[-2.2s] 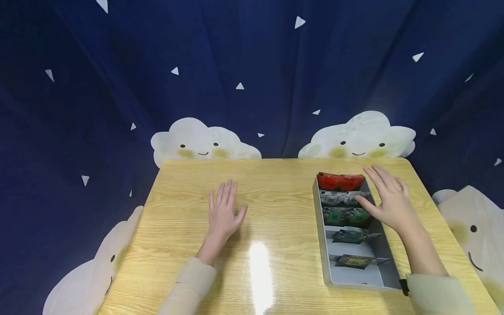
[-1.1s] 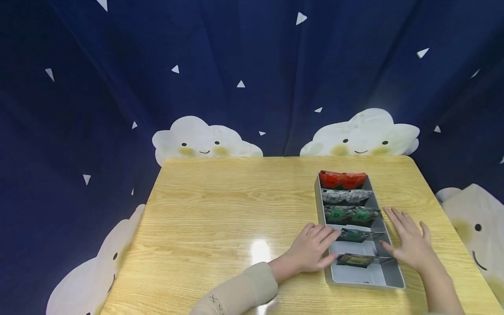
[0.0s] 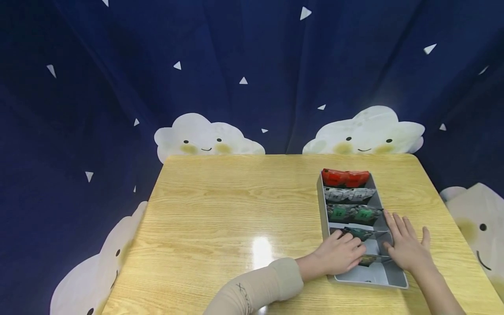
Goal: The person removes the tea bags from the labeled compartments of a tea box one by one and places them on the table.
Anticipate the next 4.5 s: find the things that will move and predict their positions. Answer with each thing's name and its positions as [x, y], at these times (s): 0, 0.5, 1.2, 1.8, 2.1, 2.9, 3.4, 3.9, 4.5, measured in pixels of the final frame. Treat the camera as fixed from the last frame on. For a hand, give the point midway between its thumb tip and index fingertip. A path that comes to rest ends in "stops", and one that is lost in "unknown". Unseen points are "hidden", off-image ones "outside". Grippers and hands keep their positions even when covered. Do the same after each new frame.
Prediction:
tea bag with yellow label: [365, 260] [364, 260] [367, 260] [351, 229] [328, 212] [302, 205] [305, 205] [308, 207] [308, 208]
left hand: [364, 253] [363, 254] [365, 250] [345, 221] [323, 204] [301, 197] stops

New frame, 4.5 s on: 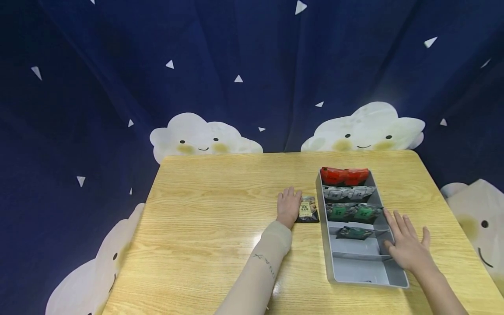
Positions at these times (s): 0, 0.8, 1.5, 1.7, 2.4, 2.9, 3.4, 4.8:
tea bag with teal label: [353, 233] [353, 233] [353, 233] [353, 233] [353, 233] [364, 237] [363, 235] [307, 202]
left hand: [303, 198] [303, 195] [332, 192] [349, 202] [368, 226] [366, 229] [365, 228] [308, 195]

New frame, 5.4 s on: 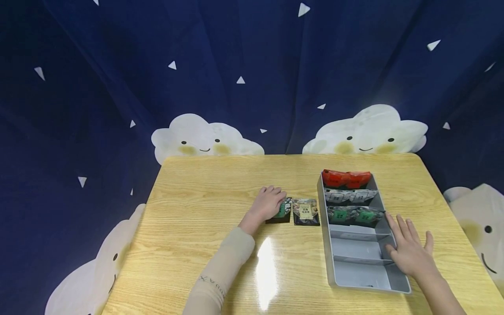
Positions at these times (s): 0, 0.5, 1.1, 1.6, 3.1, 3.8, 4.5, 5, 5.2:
tea bag with green label: [340, 215] [340, 215] [340, 215] [340, 215] [340, 215] [350, 218] [361, 208] [329, 200] [310, 198]
left hand: [286, 200] [285, 197] [283, 199] [285, 199] [349, 210] [350, 211] [356, 202] [325, 192] [307, 190]

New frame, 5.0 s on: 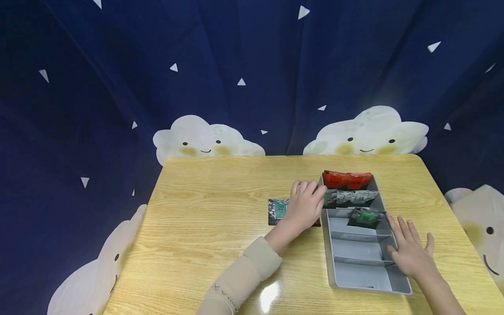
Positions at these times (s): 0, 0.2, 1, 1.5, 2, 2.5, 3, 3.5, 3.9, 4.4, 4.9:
tea bag with green label: [328, 199] [310, 198] [257, 202] [255, 213] [258, 211] [260, 211] [256, 211] stops
left hand: [325, 192] [308, 190] [257, 194] [256, 198] [260, 198] [261, 199] [262, 196] [294, 193] [333, 202] [361, 210] [366, 214]

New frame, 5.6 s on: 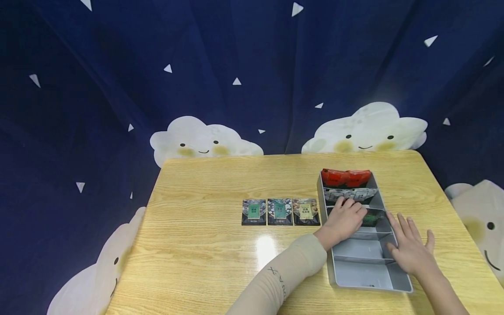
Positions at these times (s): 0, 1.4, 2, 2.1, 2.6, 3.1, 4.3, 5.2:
tea bag with green label: [369, 218] [338, 201] [297, 200] [288, 201] [250, 202] [230, 206] [229, 212] [231, 212]
left hand: [366, 216] [334, 193] [292, 193] [284, 193] [246, 195] [228, 198] [228, 200] [230, 196]

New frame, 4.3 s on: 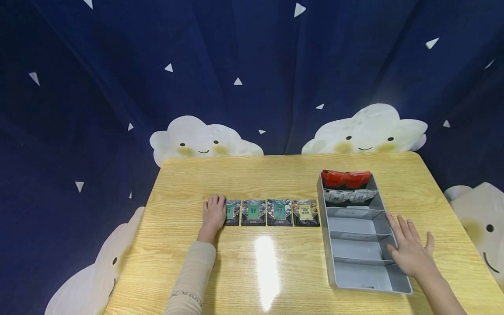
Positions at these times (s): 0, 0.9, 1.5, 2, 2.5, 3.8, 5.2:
tea bag with white label: [336, 196] [336, 196] [336, 196] [336, 196] [336, 196] [347, 199] [321, 194]
left hand: [228, 200] [230, 197] [273, 187] [316, 187] [343, 192] [345, 198] [317, 185]

